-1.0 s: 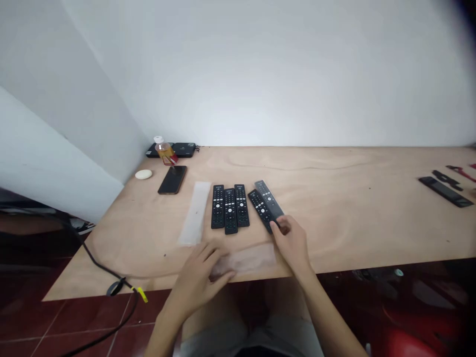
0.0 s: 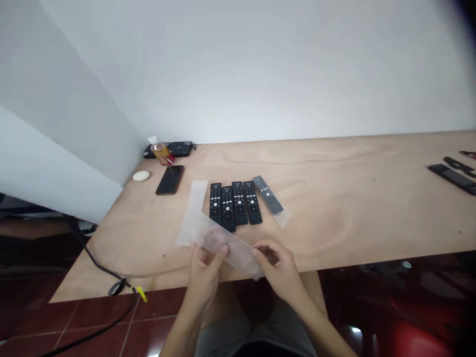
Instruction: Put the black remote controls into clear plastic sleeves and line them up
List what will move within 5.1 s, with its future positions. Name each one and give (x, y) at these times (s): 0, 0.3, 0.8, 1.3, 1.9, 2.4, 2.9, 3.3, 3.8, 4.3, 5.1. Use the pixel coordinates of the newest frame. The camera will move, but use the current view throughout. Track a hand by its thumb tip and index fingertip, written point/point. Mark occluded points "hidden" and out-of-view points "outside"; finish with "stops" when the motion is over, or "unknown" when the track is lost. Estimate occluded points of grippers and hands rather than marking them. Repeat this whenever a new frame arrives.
black remote control: (268, 195) (267, 196) (290, 250) (239, 255) (239, 254) (240, 255) (271, 247) (302, 217) (265, 199) stops
clear plastic sleeve: (228, 246) (190, 220) (192, 212) stops
clear plastic sleeve: (271, 201) (270, 202) (297, 252) (250, 252) (248, 251) (244, 253) (250, 253) (252, 254) (252, 257) (256, 256) (221, 253)
left hand: (224, 243)/(216, 227) (192, 213)/(178, 196) (210, 236)/(214, 225) (236, 263)/(237, 247) (234, 260)/(235, 245) (234, 261)/(235, 246) (237, 263)/(237, 247) (236, 260)/(240, 249) (237, 263)/(239, 248) (223, 250)/(219, 240) (214, 242)/(208, 232)
right hand: (257, 246)/(255, 249) (276, 215)/(271, 206) (318, 269)/(315, 261) (289, 244)/(283, 244) (272, 243)/(266, 241) (262, 248)/(260, 242) (298, 239)/(296, 237) (321, 227)/(321, 223) (276, 220)/(273, 214) (282, 248)/(287, 254) (245, 268)/(250, 274)

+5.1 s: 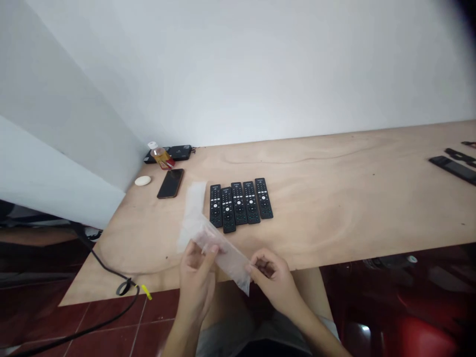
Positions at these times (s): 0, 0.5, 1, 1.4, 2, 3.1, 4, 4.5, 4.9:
black remote control: (216, 205) (216, 205) (216, 205) (218, 238) (254, 261) (253, 249) (269, 244) (273, 251) (275, 249)
clear plastic sleeve: (222, 253) (191, 216) (191, 216) (191, 216) (191, 216) (191, 216) (192, 214) (210, 227) (221, 225)
left hand: (214, 242)/(208, 232) (195, 200)/(183, 185) (177, 219)/(177, 212) (169, 231)/(171, 228) (245, 262)/(244, 255) (231, 259)/(235, 242) (197, 249)/(201, 232) (225, 250)/(228, 245) (243, 255)/(248, 249)
right hand: (245, 266)/(251, 272) (244, 273)/(244, 278) (223, 245)/(216, 238) (226, 284)/(222, 267) (283, 262)/(272, 252) (278, 252)/(271, 236) (280, 242)/(272, 236) (284, 259)/(276, 241) (287, 260)/(280, 241)

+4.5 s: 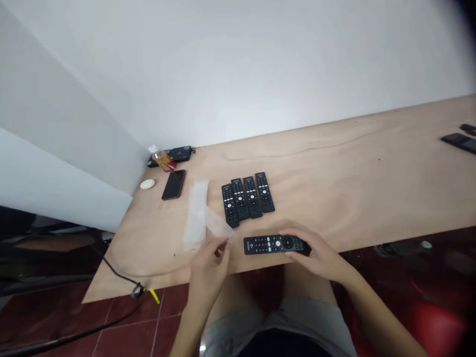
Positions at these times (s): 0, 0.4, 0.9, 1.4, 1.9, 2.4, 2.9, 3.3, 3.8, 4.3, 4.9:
black remote control: (275, 244) (278, 242) (282, 242) (274, 240) (262, 241) (251, 239) (259, 240) (262, 243) (226, 246) (218, 210) (219, 207)
black remote control: (230, 205) (230, 205) (230, 205) (230, 205) (230, 205) (230, 205) (230, 205) (230, 205) (228, 206) (245, 237) (262, 240)
clear plastic sleeve: (213, 224) (224, 222) (230, 226) (233, 240) (242, 239) (248, 240) (263, 241) (268, 244) (229, 256) (219, 214) (220, 211)
left hand: (228, 245)/(231, 241) (246, 249)/(251, 243) (251, 250)/(255, 234) (269, 253)/(268, 228) (268, 247)/(274, 226) (264, 246)/(262, 222) (260, 246)/(265, 235) (267, 252)/(272, 238) (235, 253)/(236, 246) (223, 218)/(226, 211) (252, 251)/(252, 237)
right hand: (287, 251)/(278, 234) (289, 252)/(282, 233) (294, 250)/(286, 232) (285, 248)/(275, 230) (294, 235)/(283, 224) (284, 237)/(279, 220) (300, 245)/(293, 242) (296, 253)/(287, 248) (245, 234)/(230, 225) (253, 266)/(250, 263) (286, 244)/(276, 240)

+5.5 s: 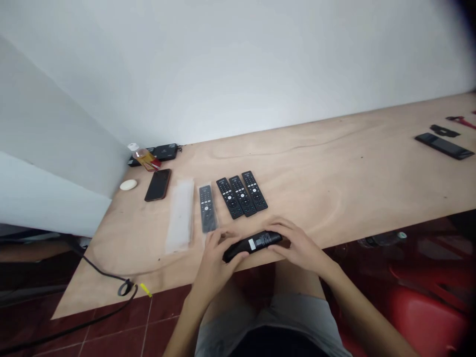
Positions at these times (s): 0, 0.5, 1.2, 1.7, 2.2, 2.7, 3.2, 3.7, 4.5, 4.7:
black remote control: (252, 244) (253, 243) (258, 239) (258, 232) (272, 236) (260, 240) (238, 248) (261, 239) (217, 206) (216, 201)
clear plastic sleeve: (180, 215) (180, 215) (180, 215) (192, 224) (210, 232) (222, 247) (241, 247) (268, 241) (218, 212) (218, 207)
left hand: (244, 250)/(243, 239) (225, 259)/(226, 242) (204, 250)/(213, 234) (211, 245)/(214, 239) (240, 248)/(248, 237) (261, 247)/(262, 224) (267, 246)/(270, 223) (246, 246)/(249, 233) (211, 230)/(216, 226) (210, 224)/(217, 220)
right hand: (270, 247)/(262, 229) (271, 245)/(264, 228) (269, 240)/(262, 233) (269, 242)/(262, 227) (285, 246)/(277, 229) (270, 247)/(261, 229) (275, 240)/(268, 218) (311, 230)/(300, 224) (221, 227)/(213, 215) (218, 218)/(213, 203)

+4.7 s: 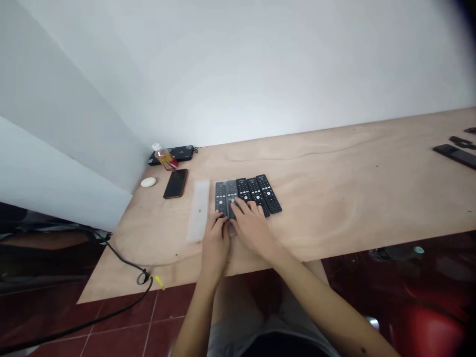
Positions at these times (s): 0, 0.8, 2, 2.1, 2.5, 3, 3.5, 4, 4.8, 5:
black remote control: (245, 195) (274, 237) (266, 240) (266, 241) (269, 241) (269, 243) stops
left hand: (226, 223)/(231, 220) (247, 251)/(252, 243) (233, 250)/(236, 232) (244, 253)/(245, 234) (258, 249)/(260, 234) (258, 252)/(263, 236) (262, 253)/(265, 238) (258, 256)/(259, 236) (260, 251)/(263, 240) (260, 251)/(263, 239)
right hand: (233, 217)/(229, 203) (299, 240)/(288, 218) (285, 245)/(276, 230) (284, 245)/(275, 230) (283, 247)/(274, 233) (282, 249)/(273, 234) stops

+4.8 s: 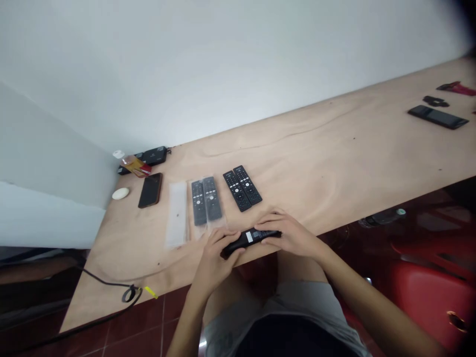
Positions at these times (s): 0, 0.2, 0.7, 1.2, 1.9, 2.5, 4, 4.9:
black remote control: (251, 238) (250, 238) (253, 229) (262, 234) (274, 224) (268, 238) (252, 232) (228, 241)
clear plastic sleeve: (176, 214) (176, 214) (176, 214) (197, 225) (201, 227) (204, 230) (208, 247) (232, 240)
left hand: (241, 246)/(243, 234) (242, 246)/(243, 234) (175, 248)/(181, 238) (223, 239)/(223, 234) (230, 237)/(234, 238) (233, 241)/(234, 234) (247, 244)/(243, 217) (255, 236)/(256, 210)
right hand: (260, 242)/(251, 229) (261, 242)/(251, 229) (263, 230)/(254, 224) (272, 223)/(265, 224) (280, 228)/(274, 214) (276, 246)/(267, 230) (261, 236)/(252, 215) (260, 225)/(254, 208)

